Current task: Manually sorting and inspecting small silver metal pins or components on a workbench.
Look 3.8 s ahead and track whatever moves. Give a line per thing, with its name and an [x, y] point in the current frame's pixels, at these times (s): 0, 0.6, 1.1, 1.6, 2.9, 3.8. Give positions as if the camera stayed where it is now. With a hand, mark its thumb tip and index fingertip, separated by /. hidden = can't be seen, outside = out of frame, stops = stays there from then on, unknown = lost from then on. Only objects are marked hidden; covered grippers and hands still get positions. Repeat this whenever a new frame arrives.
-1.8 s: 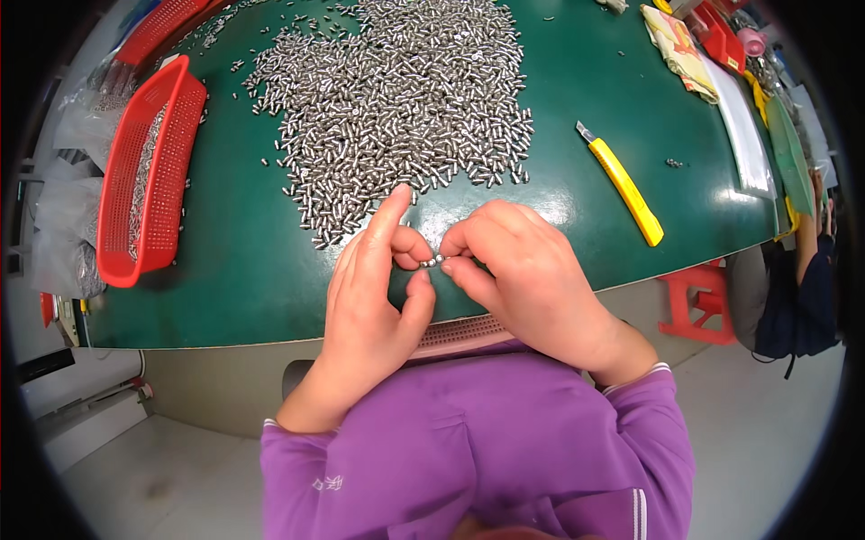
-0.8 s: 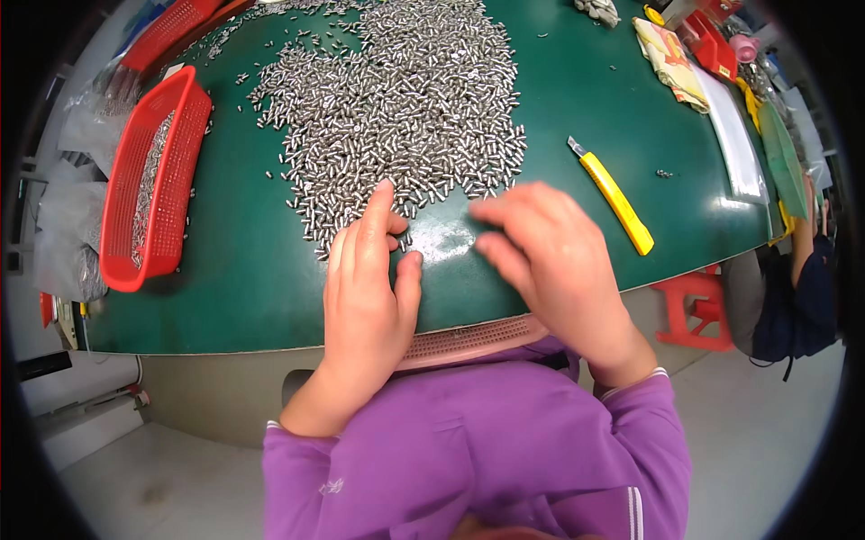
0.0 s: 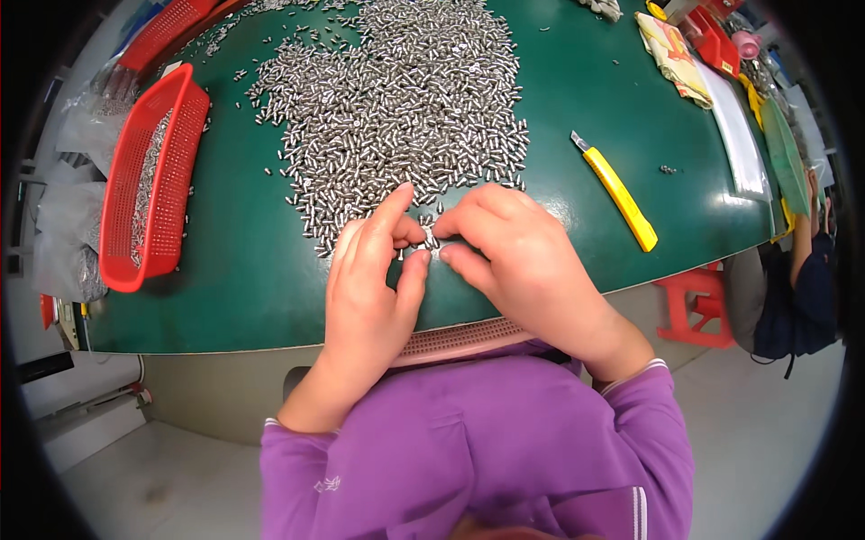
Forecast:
small bunch of silver pins: [428, 239] [419, 248] [418, 253] [413, 257] stops
left hand: [416, 255]/[409, 183] [412, 265]/[388, 180] [401, 264]/[384, 179] [403, 267]/[382, 181] [405, 269]/[393, 189] [405, 267]/[400, 193]
right hand: [459, 249]/[453, 232] [447, 258]/[441, 236] [442, 263]/[431, 242] [438, 266]/[430, 249] [441, 268]/[440, 254] [446, 269]/[442, 251]

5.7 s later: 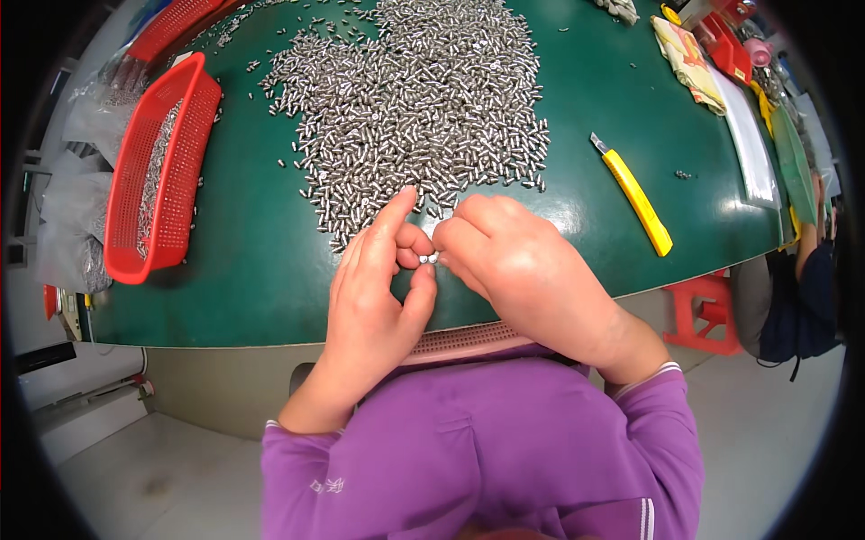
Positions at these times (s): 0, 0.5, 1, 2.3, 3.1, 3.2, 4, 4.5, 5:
right hand: [457, 266]/[453, 250] [456, 269]/[453, 250] [467, 251]/[471, 241] [465, 257]/[465, 243] [458, 265]/[454, 248] [458, 266]/[455, 250] [480, 266]/[472, 256] [461, 271]/[458, 248] [448, 275]/[441, 245]

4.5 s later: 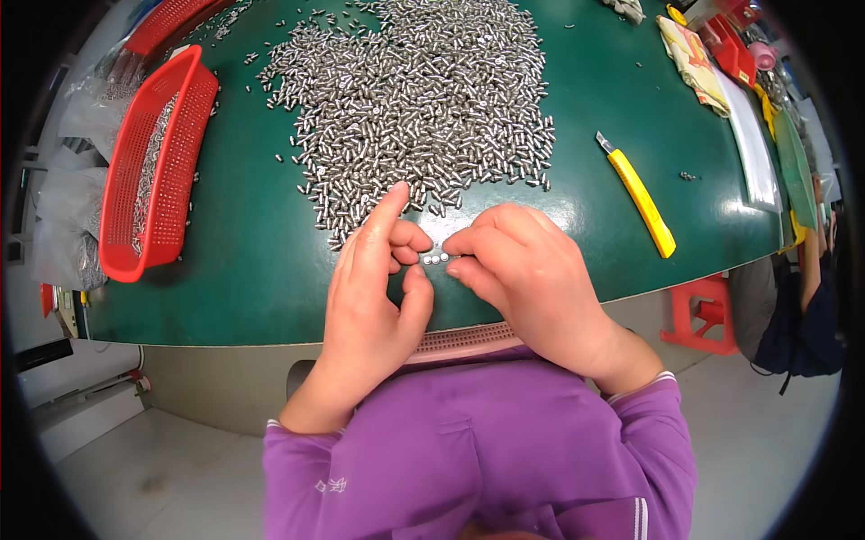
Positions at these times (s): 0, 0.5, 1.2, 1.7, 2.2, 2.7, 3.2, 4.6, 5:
pink perforated plastic basket: [459, 342] [459, 342] [471, 345] [472, 305] [471, 312] [485, 332] stops
silver metal pin: hidden hidden hidden hidden hidden hidden hidden [465, 90] [649, 236]
left hand: [412, 270]/[407, 183] [392, 269]/[382, 178] [386, 260]/[383, 178] [386, 225]/[389, 161] [387, 226]/[368, 163] [383, 241]/[350, 183] [439, 240]/[433, 192] [434, 238]/[432, 199] [398, 233]/[369, 170]
right hand: [464, 270]/[462, 246] [450, 274]/[445, 244] [520, 373]/[504, 357] [557, 280]/[578, 279] [565, 291]/[581, 294] [521, 223]/[541, 162] [474, 114]/[454, 106] [465, 84]/[469, 76] [655, 236]/[663, 234]

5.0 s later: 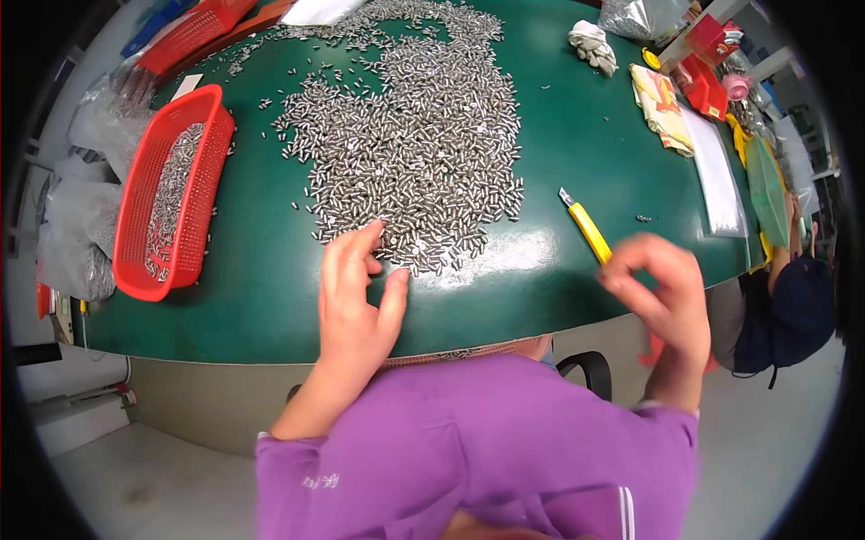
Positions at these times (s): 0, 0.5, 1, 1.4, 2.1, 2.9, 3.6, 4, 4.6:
small bunch of silver pins: hidden hidden [445, 274] [443, 284] [447, 292] [444, 294] [444, 298] stops
left hand: [395, 273]/[375, 221] [405, 294]/[386, 241] [435, 293]/[436, 231] [431, 296]/[442, 234] [432, 301]/[451, 247] [422, 302]/[433, 247] [427, 305]/[431, 248] unknown
right hand: [607, 275]/[613, 273] [608, 334]/[611, 322] [467, 282]/[467, 263] [465, 285]/[464, 272] [466, 303]/[467, 289] [462, 301]/[467, 289] [459, 303]/[468, 295] [459, 307]/[466, 297] [454, 307]/[454, 293]

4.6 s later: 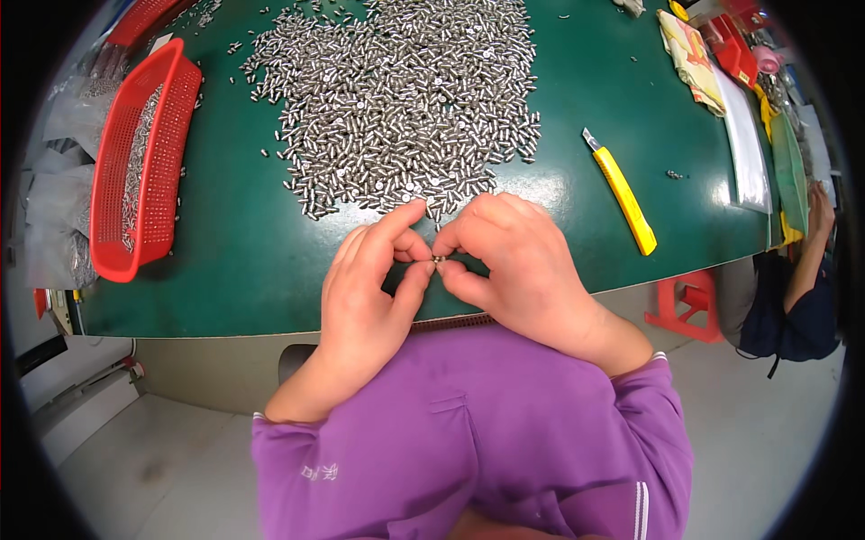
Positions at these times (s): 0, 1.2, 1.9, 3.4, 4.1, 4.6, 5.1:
left hand: [416, 266]/[422, 205] [402, 267]/[405, 191] [410, 250]/[423, 180] [409, 253]/[389, 165] [388, 253]/[376, 166] [422, 241]/[414, 161] [422, 234]/[424, 161]
right hand: [452, 264]/[451, 249] [439, 283]/[445, 266] [457, 244]/[455, 232] [441, 252]/[440, 234] [438, 260]/[427, 234] [475, 257]/[467, 232] [475, 217]/[473, 209]

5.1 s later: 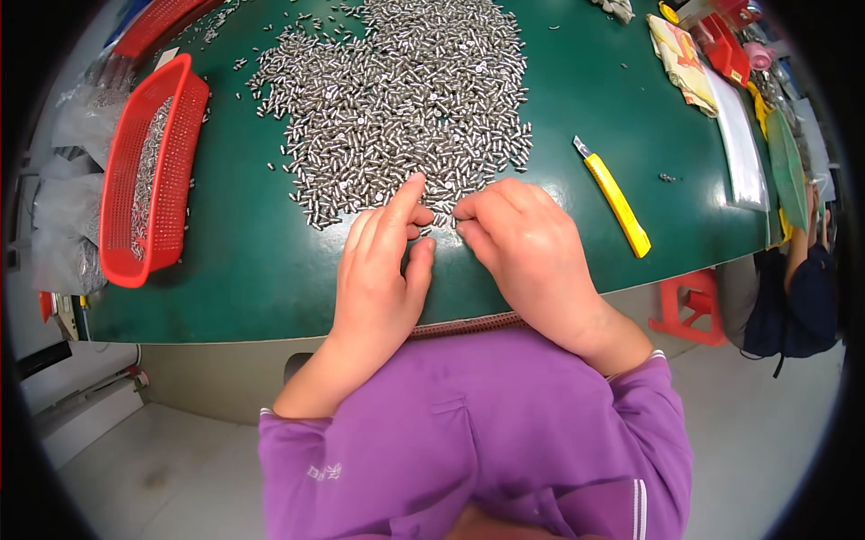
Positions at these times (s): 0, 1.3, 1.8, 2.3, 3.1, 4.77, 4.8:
small bunch of silver pins: [442, 224] [438, 249] [437, 250] [442, 251] [431, 249] stops
silver metal pin: hidden hidden hidden hidden [460, 251] [539, 207] [546, 200]
left hand: [422, 243]/[422, 174] [428, 259]/[439, 199] [428, 258]/[440, 208] [428, 258]/[437, 208] [429, 257]/[436, 203] [432, 259]/[437, 213] [431, 259]/[436, 213]
right hand: [471, 226]/[470, 218] [460, 261]/[466, 242] [464, 262]/[467, 250] [466, 264]/[467, 247] [471, 259]/[469, 243] [543, 211]/[551, 205] [550, 204]/[558, 198]

